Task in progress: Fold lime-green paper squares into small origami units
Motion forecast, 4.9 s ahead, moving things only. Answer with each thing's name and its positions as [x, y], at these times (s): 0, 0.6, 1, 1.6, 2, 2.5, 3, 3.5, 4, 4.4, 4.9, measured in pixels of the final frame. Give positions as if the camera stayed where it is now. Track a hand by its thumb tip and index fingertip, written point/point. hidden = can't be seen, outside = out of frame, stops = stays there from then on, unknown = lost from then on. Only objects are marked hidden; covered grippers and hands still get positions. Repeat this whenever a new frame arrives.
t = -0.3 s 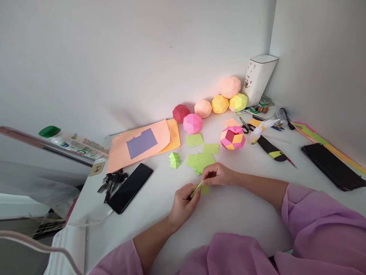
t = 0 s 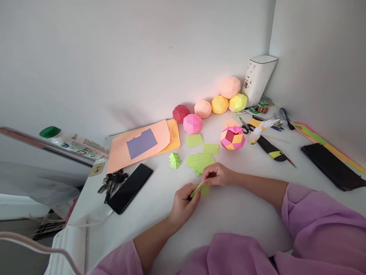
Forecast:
lime-green folded paper piece: [197, 188] [197, 182] [197, 182] [196, 182] [196, 182] [196, 182] [199, 183] [200, 182] stops
left hand: [200, 190]/[203, 191] [199, 184]/[199, 182] [199, 185]/[198, 181] [197, 183]/[196, 184] [195, 182]/[194, 185] [189, 181]/[190, 183] [196, 184]/[195, 188] [198, 183]/[197, 189] [191, 180]/[191, 186] [186, 176]/[187, 182] [193, 178]/[189, 175]
right hand: [203, 185]/[204, 184] [201, 182]/[199, 180] [201, 181]/[200, 181] [201, 183]/[200, 185] [201, 183]/[200, 186] [201, 182]/[201, 184] [200, 185]/[201, 187] [202, 183]/[201, 184] [204, 173]/[207, 173] [202, 173]/[204, 176] [202, 172]/[199, 176]

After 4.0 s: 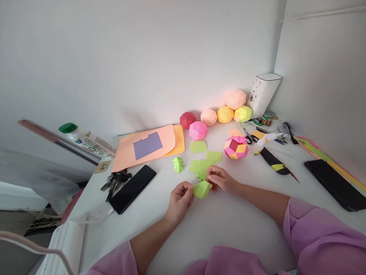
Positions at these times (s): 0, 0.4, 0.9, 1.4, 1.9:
left hand: [193, 186]/[192, 192] [189, 182]/[189, 188] [195, 184]/[191, 180] [195, 189]/[189, 188] [198, 194]/[199, 180]
right hand: [206, 180]/[209, 180] [205, 180]/[205, 183] [205, 179]/[200, 182] [203, 189]/[198, 180] [204, 193]/[201, 187]

